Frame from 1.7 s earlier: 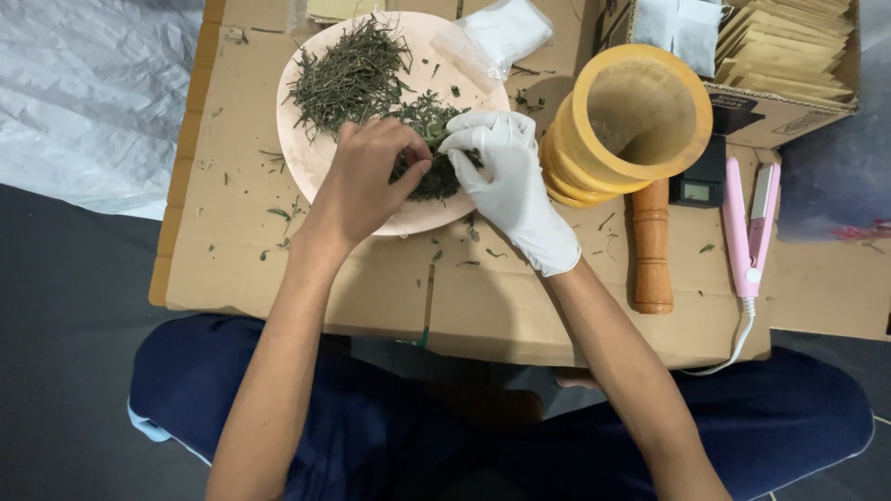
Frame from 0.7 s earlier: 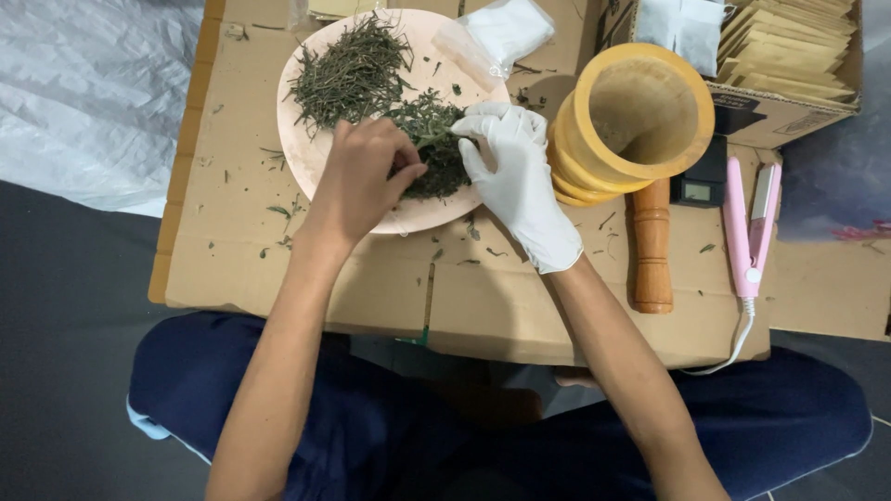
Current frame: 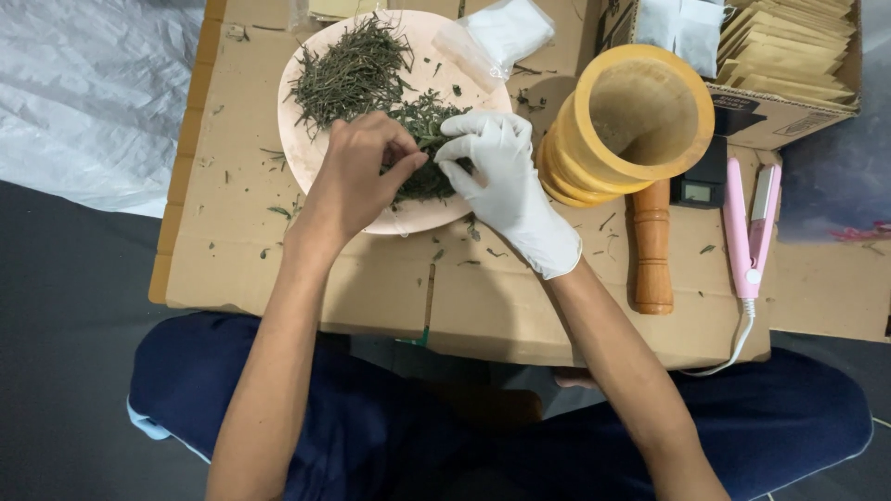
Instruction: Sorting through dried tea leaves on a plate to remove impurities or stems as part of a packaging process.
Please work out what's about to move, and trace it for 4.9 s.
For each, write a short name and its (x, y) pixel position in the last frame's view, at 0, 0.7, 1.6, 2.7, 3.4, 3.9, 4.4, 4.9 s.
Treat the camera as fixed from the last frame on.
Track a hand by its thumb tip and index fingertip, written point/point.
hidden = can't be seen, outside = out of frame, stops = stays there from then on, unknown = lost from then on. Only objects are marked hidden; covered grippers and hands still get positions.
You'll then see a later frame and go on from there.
left hand: (425, 166)/(416, 163) (409, 135)/(413, 138) (429, 149)/(423, 128) (441, 138)/(435, 143) (423, 118)/(419, 117) (459, 153)/(438, 138) (443, 145)/(432, 145) (435, 119)/(427, 136)
right hand: (441, 166)/(439, 155) (448, 140)/(449, 154) (480, 128)/(466, 131) (454, 134)/(472, 130) (463, 143)/(462, 148) (450, 138)/(448, 128) (459, 139)/(454, 135) (458, 140)/(451, 136)

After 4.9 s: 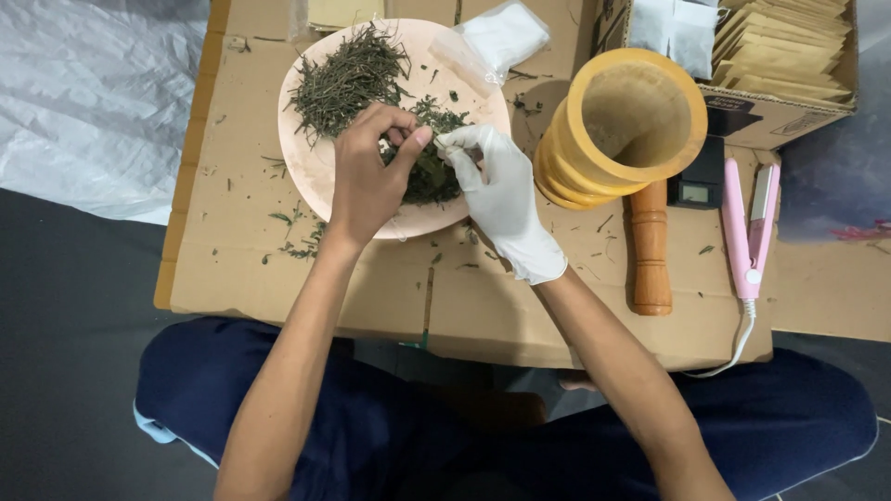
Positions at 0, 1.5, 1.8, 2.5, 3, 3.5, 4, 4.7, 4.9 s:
left hand: (428, 126)/(421, 141) (445, 161)/(441, 161) (448, 180)/(440, 176) (442, 171)/(441, 161) (329, 81)/(324, 82) (433, 195)/(415, 152) (421, 151)/(424, 136) (436, 152)/(428, 114) (435, 161)/(430, 151)
right hand: (452, 145)/(444, 141) (454, 140)/(453, 138) (458, 135)/(452, 136) (442, 156)/(437, 143) (483, 134)/(471, 112) (439, 183)/(433, 123) (441, 145)/(441, 126) (443, 150)/(427, 119) (433, 156)/(432, 117)

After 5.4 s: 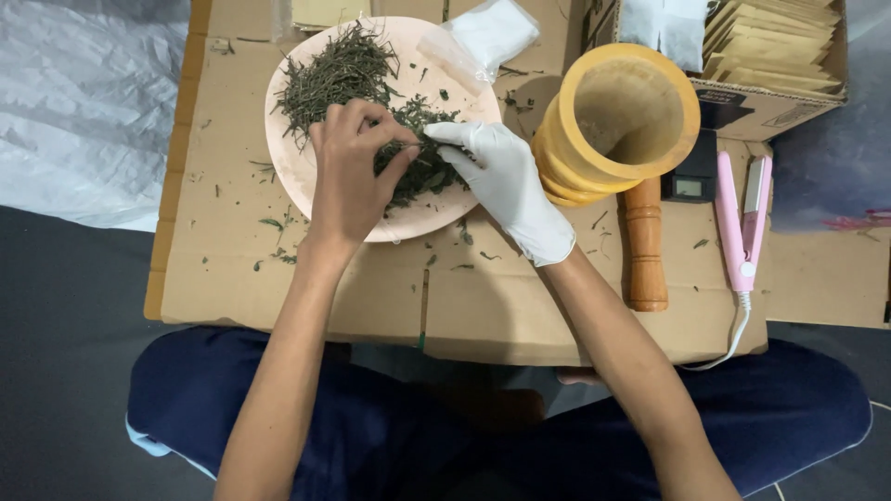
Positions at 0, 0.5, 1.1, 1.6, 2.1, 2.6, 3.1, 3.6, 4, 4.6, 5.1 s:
clump of dried green tea leaves: (423, 153) (419, 152) (420, 154) (415, 153) (422, 152) (402, 156) (402, 151) (414, 151) stops
left hand: (413, 145)/(413, 145) (401, 156)/(397, 155) (409, 143)/(407, 147) (407, 145)/(405, 146) (423, 146)/(419, 145) (305, 73)/(305, 77) (398, 193)/(380, 163) (402, 154)/(391, 152) (394, 142)/(387, 145) (396, 146)/(403, 140) (399, 136)/(403, 134)
right hand: (435, 146)/(425, 126) (441, 142)/(436, 118) (428, 149)/(423, 127) (431, 147)/(425, 135) (439, 142)/(439, 137) (453, 143)/(442, 117) (421, 180)/(408, 138) (433, 150)/(435, 126) (449, 140)/(448, 116) (449, 139)/(443, 109) (445, 137)/(436, 104)

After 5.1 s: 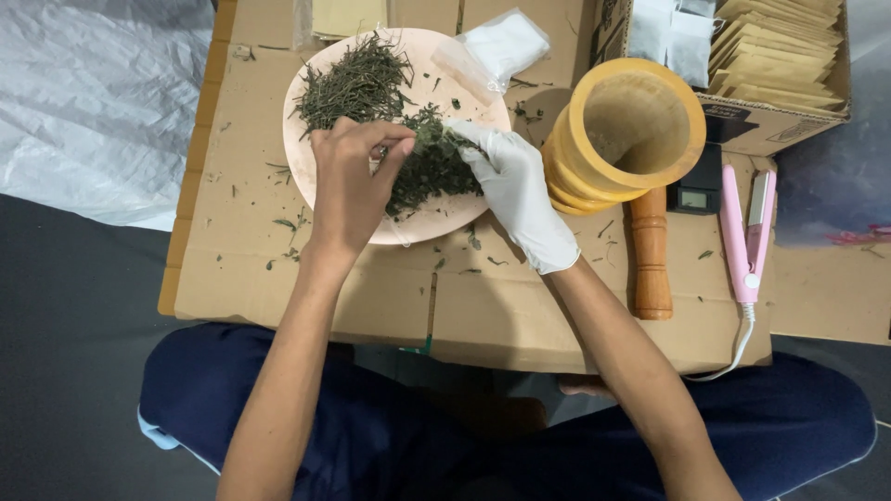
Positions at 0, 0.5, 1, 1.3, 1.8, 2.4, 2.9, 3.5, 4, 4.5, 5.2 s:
left hand: (412, 142)/(416, 140) (380, 131)/(392, 124) (387, 175)/(381, 158) (434, 183)/(407, 149) (418, 164)/(419, 147) (411, 153)/(411, 151) (411, 159)/(410, 142) (403, 162)/(414, 134) (435, 165)/(439, 161) (421, 149)/(423, 148) (315, 76)/(322, 71)
right hand: (456, 144)/(448, 112) (455, 161)/(426, 128) (465, 172)/(428, 115) (485, 158)/(456, 106) (484, 143)/(452, 113) (445, 182)/(440, 141) (466, 167)/(447, 121) (443, 169)/(444, 166) (441, 161)/(440, 161) (445, 161)/(444, 155) (475, 147)/(449, 133)

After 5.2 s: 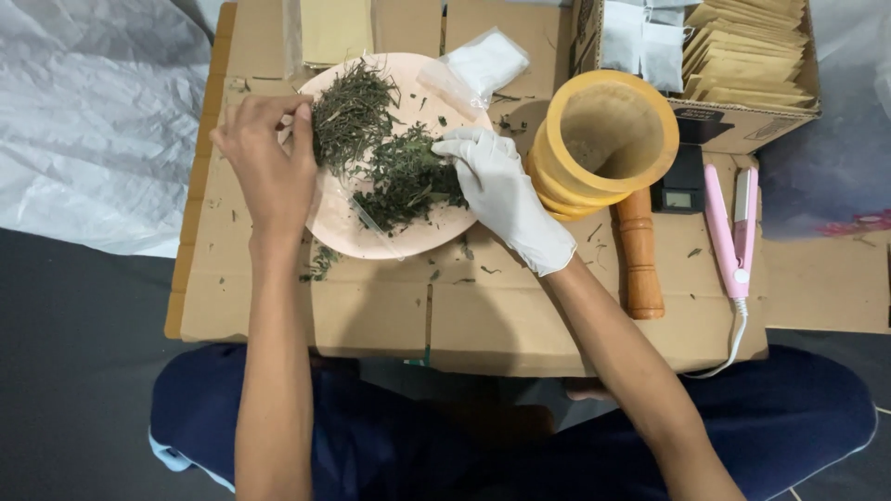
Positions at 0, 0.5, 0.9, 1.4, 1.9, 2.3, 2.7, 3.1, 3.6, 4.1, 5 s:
clump of dried green tea leaves: (406, 178) (404, 177) (421, 168) stops
left hand: (306, 104)/(313, 99) (412, 196)/(398, 164) (401, 172)/(398, 165) (400, 158)/(399, 153) (419, 172)/(422, 163) (404, 159)/(408, 155) (423, 178)/(419, 171) (414, 173)/(414, 173) (401, 175)/(404, 168) (425, 178)/(423, 172) (416, 168)/(416, 170)
right hand: (462, 161)/(436, 149) (420, 173)/(420, 155) (436, 158)/(429, 141) (446, 161)/(444, 141) (421, 169)/(416, 152) (431, 170)/(424, 153) (428, 175)/(422, 157) (428, 174)/(426, 150) (428, 170)/(425, 139) (427, 173)/(423, 140) (417, 177)/(405, 144)

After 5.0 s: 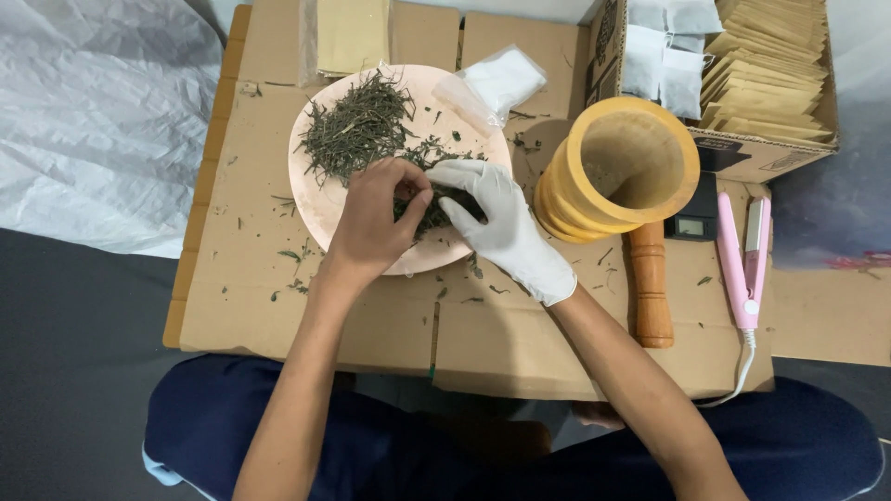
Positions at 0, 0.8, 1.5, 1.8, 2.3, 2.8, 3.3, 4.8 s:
left hand: (428, 192)/(428, 193) (438, 199)/(436, 187) (436, 192)/(432, 192) (428, 189)/(427, 191) (382, 165)/(385, 164) (357, 140)/(358, 132) (427, 208)/(428, 185) (433, 196)/(428, 195)
right hand: (428, 199)/(418, 166) (444, 193)/(439, 187) (432, 198)/(426, 186) (436, 199)/(427, 177) (443, 185)/(438, 175) (480, 176)/(449, 143) (457, 189)/(435, 166) (456, 179)/(453, 163)

